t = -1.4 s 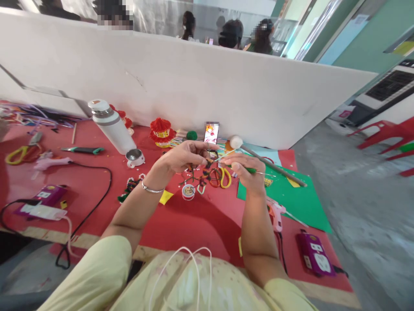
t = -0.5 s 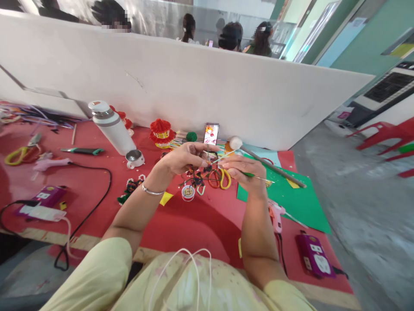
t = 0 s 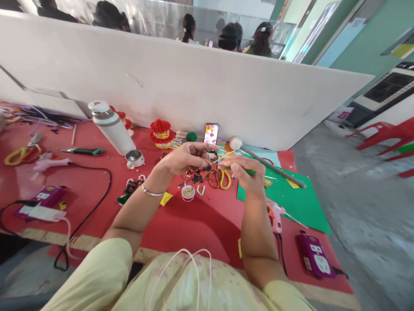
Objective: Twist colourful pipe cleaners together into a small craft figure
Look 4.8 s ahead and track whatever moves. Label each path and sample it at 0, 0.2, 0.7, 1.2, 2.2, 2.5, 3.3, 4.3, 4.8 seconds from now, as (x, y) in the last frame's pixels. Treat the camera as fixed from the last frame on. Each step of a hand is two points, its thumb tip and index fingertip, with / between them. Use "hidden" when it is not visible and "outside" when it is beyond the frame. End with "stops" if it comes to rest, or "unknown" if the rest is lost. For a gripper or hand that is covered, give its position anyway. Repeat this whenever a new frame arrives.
multicoloured twisted pipe cleaner strand: (201, 170) (203, 170) (207, 170) (211, 167) (194, 170) (210, 168) (209, 176) stops
thin metal tool with green grip: (250, 173) (251, 169) (244, 163) (240, 168) (249, 174) (240, 168) (249, 166) stops
left hand: (209, 167)/(219, 151) (209, 166)/(219, 150) (213, 161)/(221, 148) (218, 154)/(218, 143) (205, 162)/(212, 155) (216, 159)/(219, 152) (215, 171)/(222, 165) (214, 167)/(221, 157) (215, 167)/(222, 158)
right hand: (230, 164)/(224, 164) (235, 160)/(226, 163) (234, 155)/(223, 160) (231, 160)/(224, 154) (229, 173)/(225, 168) (227, 163)/(220, 158) (236, 162)/(230, 168) (234, 155)/(227, 161) (235, 156)/(229, 162)

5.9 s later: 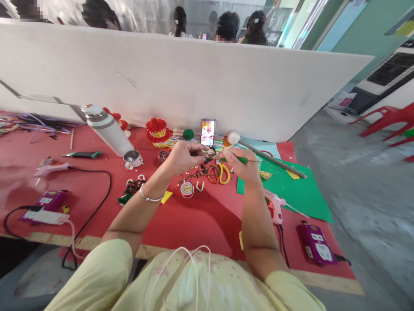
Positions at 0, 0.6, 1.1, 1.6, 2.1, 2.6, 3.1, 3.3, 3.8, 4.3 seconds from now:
multicoloured twisted pipe cleaner strand: (208, 165) (205, 163) (194, 164) (202, 170) (190, 176) (189, 175) (186, 176) (184, 178) (183, 178) (191, 176)
thin metal tool with green grip: (241, 160) (223, 162) (228, 164) (223, 163) (212, 177) (225, 172) (229, 174) (233, 174) (229, 178) (218, 170)
left hand: (206, 159)/(211, 153) (207, 152)/(207, 140) (199, 155)/(202, 149) (203, 160)/(207, 146) (198, 161)/(193, 146) (194, 161)/(193, 148) (193, 163)/(193, 151) (193, 165)/(196, 153) (189, 166)/(194, 154) (198, 164)/(199, 149)
right hand: (224, 153)/(217, 157) (210, 160)/(206, 153) (211, 162)/(204, 157) (215, 159)/(206, 154) (197, 170)/(194, 164) (205, 170)/(203, 164) (208, 172)/(205, 168) (211, 170)/(208, 169) (207, 175)/(203, 174) (201, 168)/(198, 163)

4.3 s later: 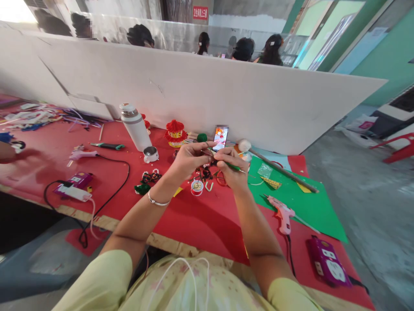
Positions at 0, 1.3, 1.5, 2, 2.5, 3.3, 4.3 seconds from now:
multicoloured twisted pipe cleaner strand: (206, 168) (199, 168) (205, 169) (206, 169) (197, 170) (214, 169) (212, 175)
thin metal tool with green grip: (232, 166) (231, 173) (229, 167) (237, 169) (244, 170) (241, 163) (244, 161)
left hand: (214, 159)/(216, 146) (207, 157)/(210, 144) (213, 156)/(213, 142) (214, 156)/(215, 145) (205, 160)/(211, 152) (221, 158)/(221, 146) (218, 166)/(222, 156)
right hand: (217, 162)/(214, 158) (215, 166)/(213, 162) (216, 163)/(215, 158) (219, 163)/(219, 158) (225, 171)/(224, 165) (227, 161)/(225, 155) (237, 159)/(230, 159)

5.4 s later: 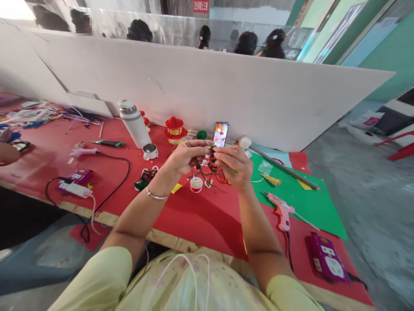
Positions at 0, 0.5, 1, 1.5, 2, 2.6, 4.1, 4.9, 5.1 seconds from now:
multicoloured twisted pipe cleaner strand: (207, 164) (215, 167) (209, 164) (202, 166) (196, 170) (213, 160) (216, 163) (207, 174) (204, 176)
thin metal tool with green grip: (233, 167) (240, 160) (228, 166) (243, 162) (247, 165) (230, 172) (237, 164) (248, 157) (250, 160)
left hand: (212, 152)/(213, 146) (215, 158)/(217, 153) (218, 148)/(214, 139) (213, 153)/(214, 147) (207, 161)/(212, 158) (217, 149)/(217, 139) (221, 150)/(220, 141) (221, 166)/(225, 158) (219, 170)/(223, 166)
right hand: (217, 162)/(214, 157) (230, 160)/(224, 156) (216, 158)/(213, 152) (226, 162)/(225, 155) (229, 167)/(227, 162) (217, 158)/(214, 153) (224, 156)/(223, 150) (238, 155)/(232, 157) (235, 161)/(231, 163)

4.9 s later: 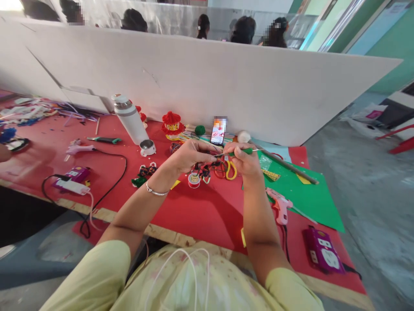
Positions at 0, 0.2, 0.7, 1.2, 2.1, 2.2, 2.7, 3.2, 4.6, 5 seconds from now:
multicoloured twisted pipe cleaner strand: (204, 169) (201, 172) (198, 170) (207, 161) (198, 164) (199, 164) (200, 166) (205, 161) (198, 164) (210, 163)
thin metal tool with green grip: (245, 151) (247, 155) (245, 156) (237, 159) (238, 165) (236, 168) (246, 153) (235, 152) (245, 160) (237, 155)
left hand: (218, 161)/(222, 153) (216, 165)/(220, 161) (210, 164)/(216, 161) (207, 158)/(212, 158) (208, 155)/(208, 154) (208, 156)/(210, 154) (208, 160)/(213, 155) (214, 148)/(214, 140) (210, 153)/(208, 150) (216, 151)/(214, 145)
right hand: (234, 150)/(229, 152) (232, 156)/(228, 158) (227, 157)/(224, 158) (219, 156)/(215, 156) (219, 161)/(212, 158) (217, 161)/(210, 159) (230, 151)/(226, 154) (224, 144)/(220, 144) (225, 161)/(223, 154) (227, 153)/(220, 148)

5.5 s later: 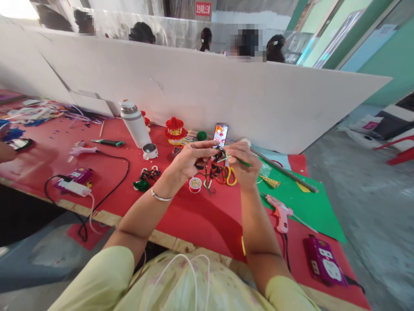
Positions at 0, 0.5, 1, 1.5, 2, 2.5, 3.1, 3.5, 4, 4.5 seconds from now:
multicoloured twisted pipe cleaner strand: (212, 167) (202, 170) (205, 168) (214, 161) (205, 167) (204, 170) (205, 165) (207, 166) (213, 166) (212, 168)
thin metal tool with green grip: (243, 162) (251, 166) (244, 164) (235, 165) (249, 164) (254, 165) (258, 166) (252, 166) (233, 167) (235, 166)
left hand: (218, 152)/(218, 145) (213, 160)/(217, 154) (214, 156)/(213, 151) (219, 151)/(218, 137) (215, 154)/(218, 144) (213, 159)/(219, 151) (213, 155)/(211, 151) (216, 154)/(214, 151) (220, 156)/(218, 153) (219, 153)/(218, 157)
right hand: (225, 161)/(224, 153) (229, 168)/(228, 160) (225, 162)/(224, 156) (220, 157)/(217, 151) (228, 162)/(228, 155) (232, 162)/(230, 158) (237, 165)/(237, 158) (235, 154)/(226, 152) (222, 157)/(216, 150) (220, 157)/(219, 155)

